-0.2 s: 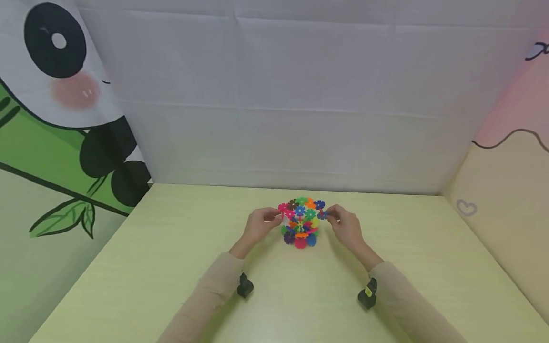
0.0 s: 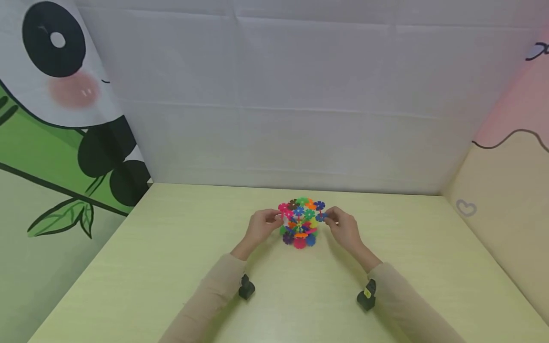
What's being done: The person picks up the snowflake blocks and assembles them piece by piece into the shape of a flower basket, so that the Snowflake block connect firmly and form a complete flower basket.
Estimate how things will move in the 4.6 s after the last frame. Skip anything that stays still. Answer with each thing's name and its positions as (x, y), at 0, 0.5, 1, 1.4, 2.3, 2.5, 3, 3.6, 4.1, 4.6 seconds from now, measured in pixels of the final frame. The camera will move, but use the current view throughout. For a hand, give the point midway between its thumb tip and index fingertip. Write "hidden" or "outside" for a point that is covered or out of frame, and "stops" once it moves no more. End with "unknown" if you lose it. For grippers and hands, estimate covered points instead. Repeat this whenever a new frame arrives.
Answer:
colorful snowflake block flower basket: (300, 223) (301, 222) (294, 226) (294, 226) (295, 225) (292, 225) stops
left hand: (275, 218) (276, 218) (269, 221) (297, 236) (294, 239) (292, 239) stops
right hand: (317, 216) (318, 216) (311, 227) (311, 222) (313, 222) (309, 224) (306, 224) (299, 217) stops

